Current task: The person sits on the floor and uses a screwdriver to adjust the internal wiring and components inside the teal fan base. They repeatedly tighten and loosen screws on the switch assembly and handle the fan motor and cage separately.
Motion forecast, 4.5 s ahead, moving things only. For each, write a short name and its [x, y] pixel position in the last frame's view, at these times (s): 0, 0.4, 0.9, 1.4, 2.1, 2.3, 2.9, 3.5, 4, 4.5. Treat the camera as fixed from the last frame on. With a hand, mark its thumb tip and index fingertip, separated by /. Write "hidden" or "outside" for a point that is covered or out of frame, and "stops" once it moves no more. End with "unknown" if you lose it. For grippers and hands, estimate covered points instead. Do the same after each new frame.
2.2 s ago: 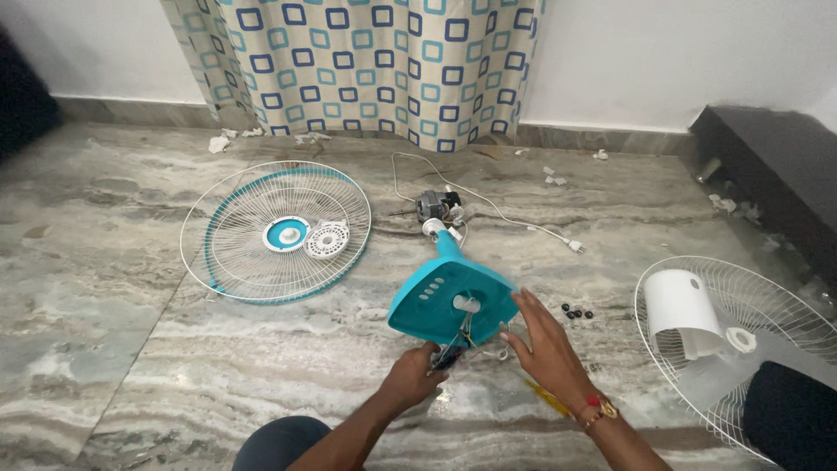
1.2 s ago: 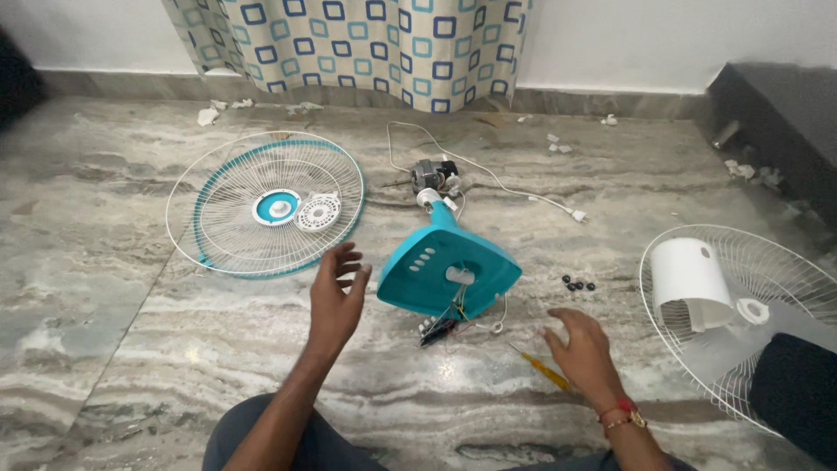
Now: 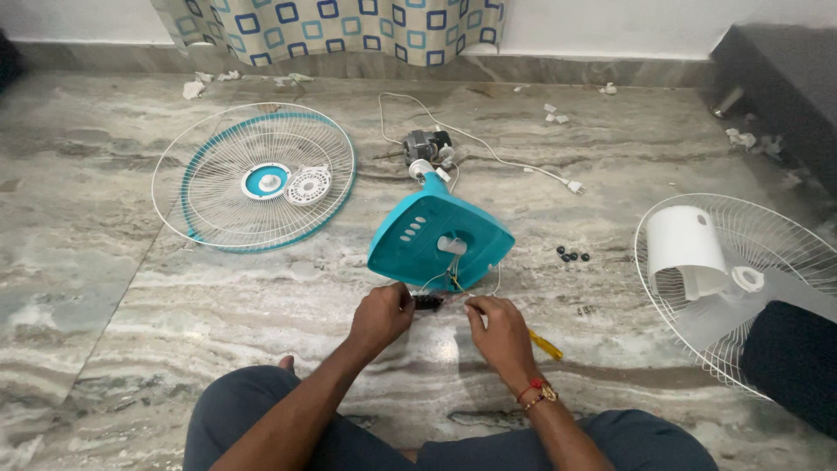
black push-button switch assembly: [424, 302] [414, 296] [416, 270] [417, 253] [413, 241] [412, 241] [407, 235] [410, 227] stops
left hand: [410, 304]/[404, 303] [402, 284]/[399, 284] [413, 276]/[411, 267] [394, 223]/[394, 211] [382, 209]/[393, 222] [380, 209]/[390, 221] [380, 211]/[392, 226] [411, 243]/[397, 226] [409, 249]/[394, 225] [406, 250]/[392, 229]
right hand: [469, 310]/[469, 304] [440, 302]/[440, 281] [414, 286]/[424, 262] [424, 261]/[437, 247] [423, 249]/[433, 240] [425, 245]/[436, 240] [420, 239]/[430, 235] [421, 232]/[432, 230] [418, 229]/[429, 227] [415, 228]/[426, 226]

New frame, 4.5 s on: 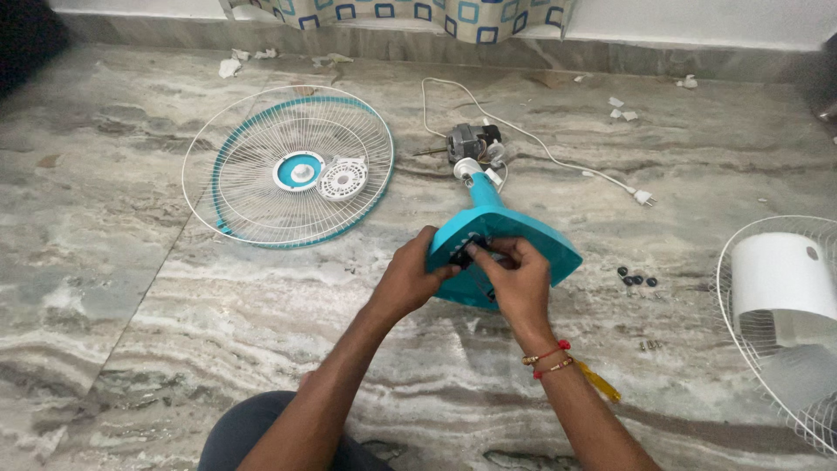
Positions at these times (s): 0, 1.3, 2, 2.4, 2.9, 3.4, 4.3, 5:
left hand: [458, 271]/[443, 245] [449, 280]/[448, 233] [464, 263]/[449, 229] [463, 264]/[450, 232] [458, 268]/[446, 236] [456, 269]/[441, 230] stops
right hand: [471, 249]/[483, 246] [474, 247]/[485, 246] [472, 247]/[483, 246] [474, 250]/[484, 245] [605, 264]/[602, 260] [641, 313]/[643, 312] [699, 303]/[702, 300] [665, 290]/[650, 296]

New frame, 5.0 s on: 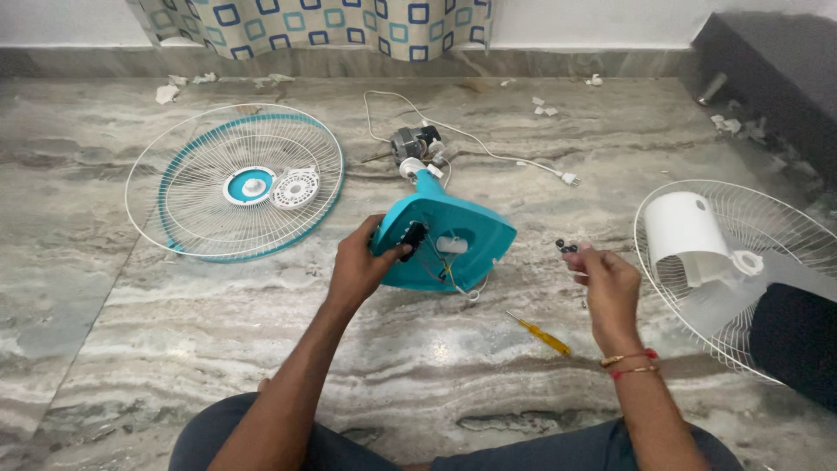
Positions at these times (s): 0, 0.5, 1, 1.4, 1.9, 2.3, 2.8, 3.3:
left hand: [409, 250]/[392, 217] [407, 249]/[391, 218] [406, 249]/[391, 221] [406, 252]/[390, 219] [352, 241]/[330, 210] [278, 296]/[272, 270] [297, 273]/[297, 261] [301, 276]/[302, 275]
right hand: [583, 246]/[573, 254] [426, 286]/[423, 250] [415, 287]/[412, 243] [421, 284]/[413, 243] stops

